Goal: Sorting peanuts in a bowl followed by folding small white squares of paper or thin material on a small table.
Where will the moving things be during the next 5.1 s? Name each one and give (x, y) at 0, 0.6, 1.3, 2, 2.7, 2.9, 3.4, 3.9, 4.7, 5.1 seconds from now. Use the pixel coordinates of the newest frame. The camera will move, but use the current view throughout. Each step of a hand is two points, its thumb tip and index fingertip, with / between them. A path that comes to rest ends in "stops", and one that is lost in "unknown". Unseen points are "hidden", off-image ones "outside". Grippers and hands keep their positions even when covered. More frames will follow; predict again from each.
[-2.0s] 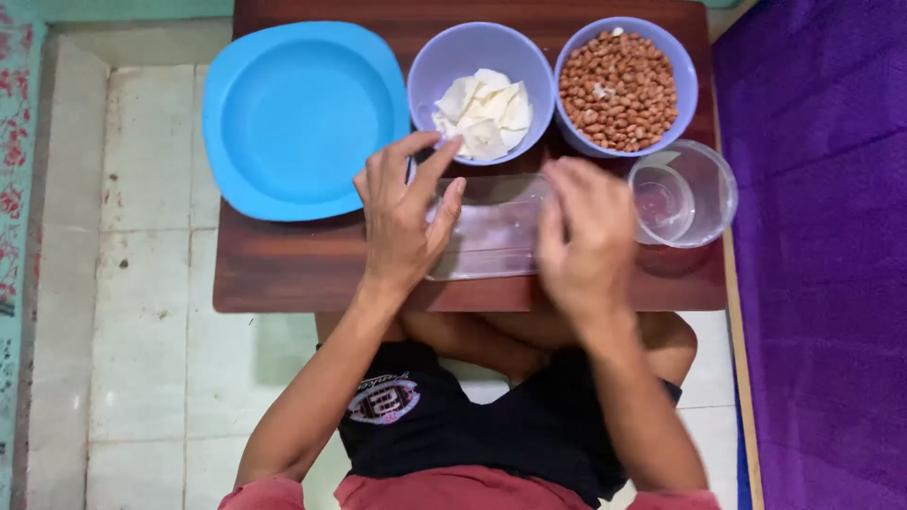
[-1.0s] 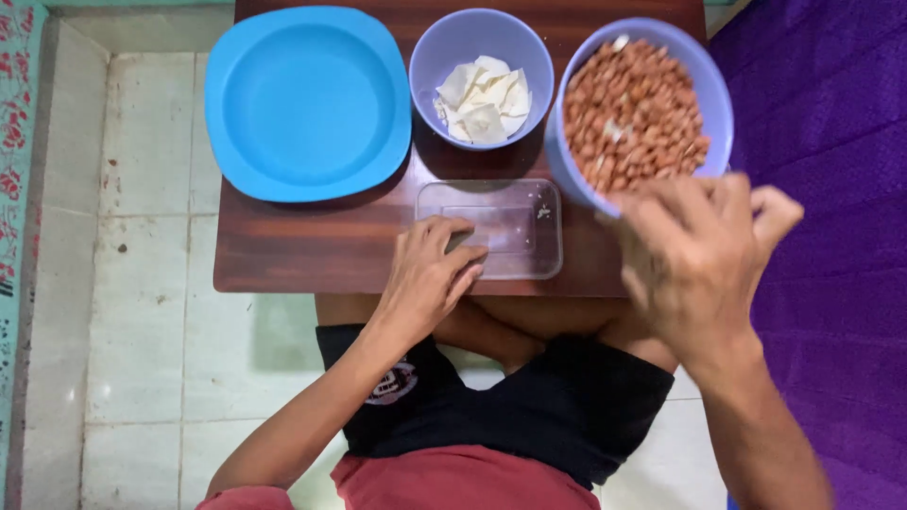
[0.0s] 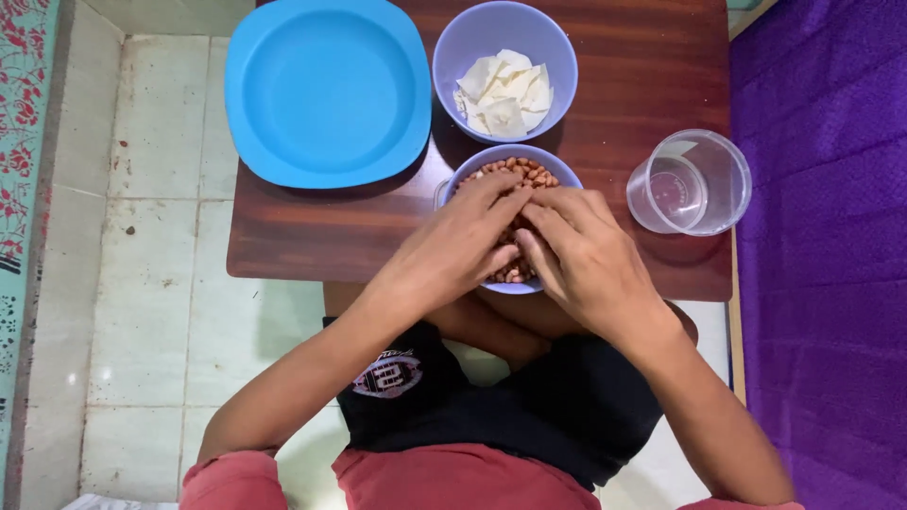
left hand: (514, 252)/(528, 193) (451, 192)/(491, 152) (444, 188)/(472, 141) (447, 195)/(467, 138) (494, 233)/(489, 214) (486, 205)/(489, 202) (474, 203)/(485, 193) (505, 224)/(517, 204) (439, 199)/(476, 145) (436, 198)/(477, 150)
right hand: (524, 232)/(522, 210) (480, 222)/(492, 202) (467, 228)/(484, 201) (487, 190)/(475, 181) (516, 208)/(507, 193) (505, 214)/(496, 197) (515, 204)/(494, 193) (542, 202)/(522, 192) (470, 213)/(478, 185) (476, 228)/(461, 209)

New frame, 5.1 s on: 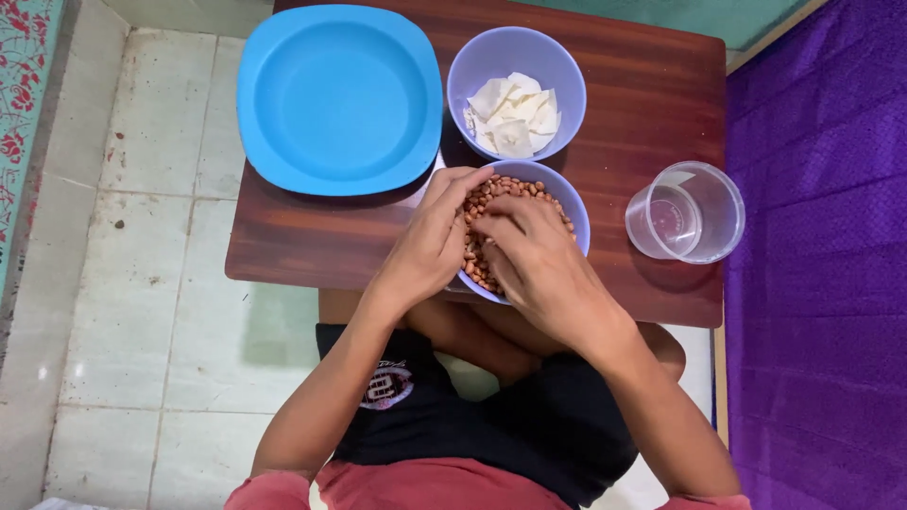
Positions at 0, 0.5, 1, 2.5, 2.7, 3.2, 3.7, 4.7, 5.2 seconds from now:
left hand: (451, 212)/(494, 169) (475, 207)/(497, 168) (502, 244)/(518, 225) (507, 228)/(535, 187) (503, 224)/(541, 183) (509, 214)/(537, 175) (513, 217)/(542, 176) (515, 226)/(542, 180) (510, 227)/(518, 197)
right hand: (490, 244)/(476, 225) (527, 227)/(517, 206) (552, 241)/(528, 227) (514, 222)/(515, 219) (515, 225)/(518, 227) (516, 213)/(523, 218) (517, 216)/(519, 220) (538, 231)/(525, 217) (531, 232)/(536, 203)

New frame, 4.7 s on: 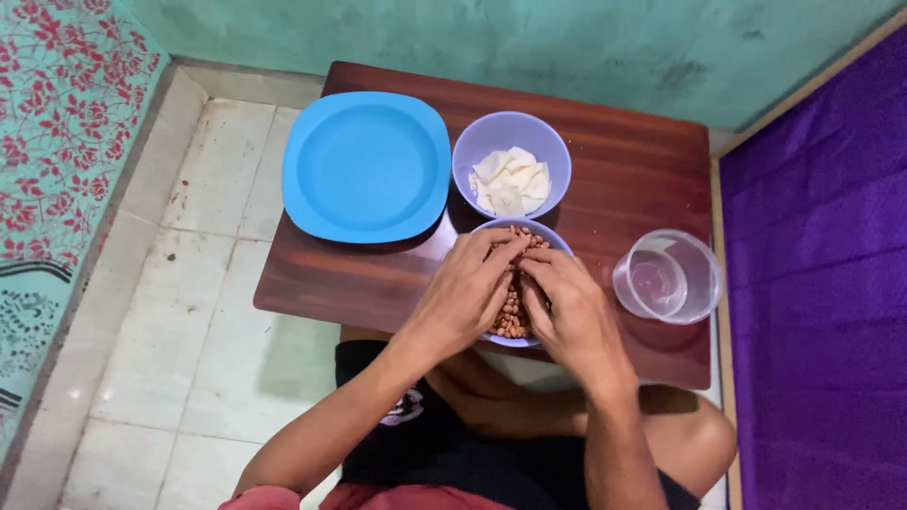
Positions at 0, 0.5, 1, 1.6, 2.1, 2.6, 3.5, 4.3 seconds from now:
left hand: (507, 278)/(531, 241) (503, 279)/(512, 254) (480, 255)/(526, 227) (508, 262)/(529, 239) (509, 283)/(522, 257) (498, 279)/(518, 256) (462, 252)/(478, 222) (463, 250)/(481, 230)
right hand: (527, 283)/(516, 271) (522, 284)/(527, 260) (547, 264)/(516, 247) (530, 272)/(516, 258) (521, 292)/(522, 260) (516, 287)/(513, 260) (494, 278)/(494, 263) (483, 287)/(489, 263)

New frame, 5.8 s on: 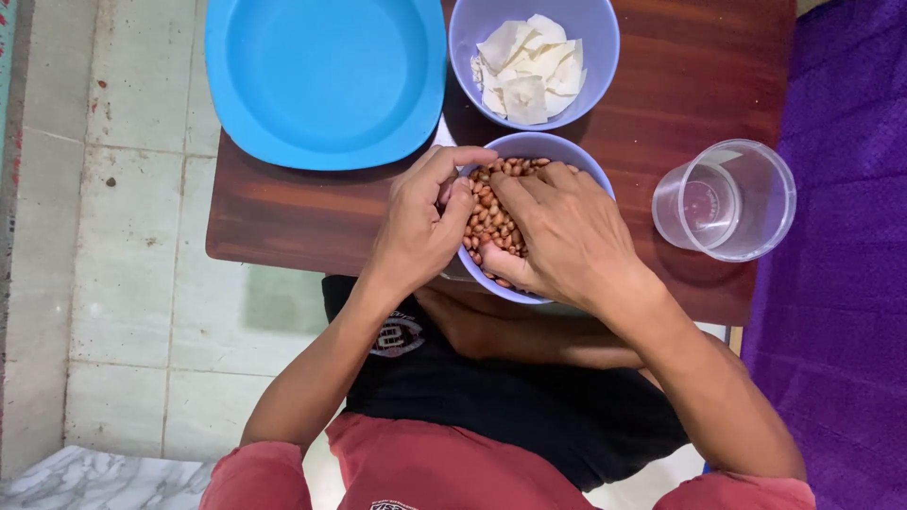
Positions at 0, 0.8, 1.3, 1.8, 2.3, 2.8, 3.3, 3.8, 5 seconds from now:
purple bowl of peanuts: (534, 217) (534, 217) (534, 217) (538, 215) (528, 216) (714, 150) (741, 59) (721, 47) (721, 47)
purple bowl of white squares: (534, 52) (534, 52) (534, 52) (534, 52) (534, 52) (534, 52) (538, 53) (539, 71) (553, 45)
small thin white square: hidden hidden hidden hidden hidden hidden hidden (532, 69) (573, 86)
left hand: (463, 189)/(492, 161) (471, 193)/(500, 174) (470, 191)/(494, 168) (468, 193)/(479, 152) (457, 199)/(468, 216) (622, 108)/(561, 184) (541, 145)/(564, 120) (534, 74)/(543, 58) (563, 70)/(568, 89)
right hand: (489, 245)/(497, 175) (504, 189)/(504, 176) (525, 205)/(516, 220) (503, 212)/(500, 194) (611, 175)/(614, 152) (812, 148)/(784, 135) (812, 78)/(790, 78) (783, 79)/(818, 39) (604, 70)/(588, 81)

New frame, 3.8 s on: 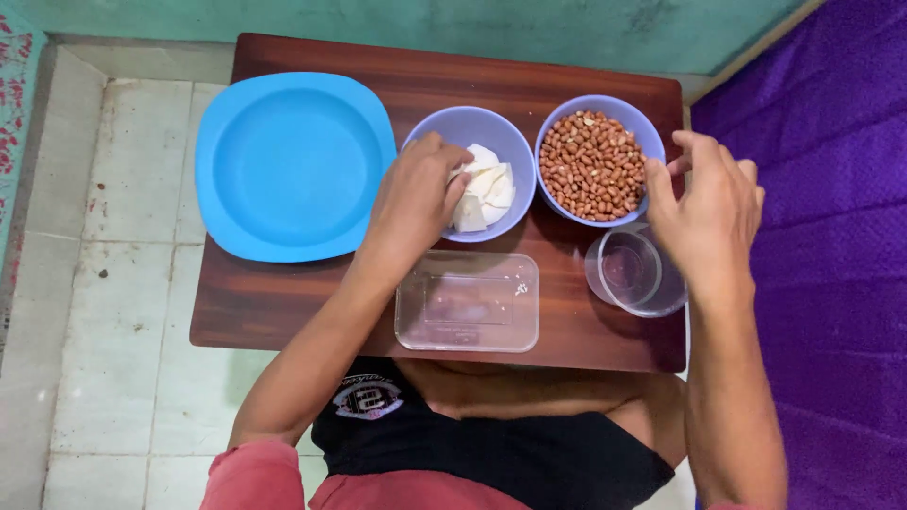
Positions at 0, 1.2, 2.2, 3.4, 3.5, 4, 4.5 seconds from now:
small thin white square: (461, 173) (483, 192) (477, 296) (478, 285) (477, 287) (472, 270) (486, 268)
left hand: (462, 177)/(469, 164) (469, 184)/(476, 196) (474, 265)/(468, 295) (469, 261)/(460, 298) (470, 262)/(459, 298) (462, 253)/(464, 284) (472, 271)/(475, 265)
right hand: (656, 171)/(676, 141) (507, 178)/(499, 184) (493, 266)/(497, 233) (496, 269)/(489, 245) (495, 268)/(488, 245) (479, 269)/(470, 263) (490, 271)/(485, 273)

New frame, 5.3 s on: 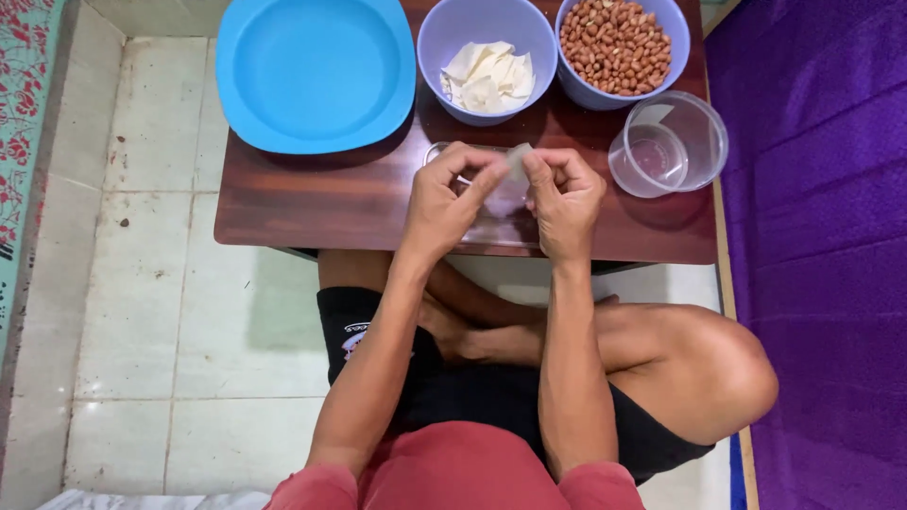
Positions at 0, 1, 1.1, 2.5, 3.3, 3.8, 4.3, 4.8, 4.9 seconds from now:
small thin white square: (516, 163) (493, 180) (494, 178) (526, 161) (519, 158) (523, 160) (519, 168) (513, 168) (507, 164)
left hand: (504, 169)/(504, 161) (496, 151)/(488, 175) (498, 150)/(490, 175) (507, 163)/(507, 153) (503, 152)/(504, 137) (509, 151)/(518, 142) (504, 141)/(525, 136) (494, 149)/(505, 124) (467, 126)/(488, 119)
right hand: (527, 157)/(527, 157) (523, 149)/(507, 150) (510, 160)/(502, 160) (546, 156)/(558, 147) (522, 180)/(534, 160) (515, 172)/(534, 160) (534, 172)/(536, 172) (530, 161)/(527, 154) (525, 160)/(523, 154)

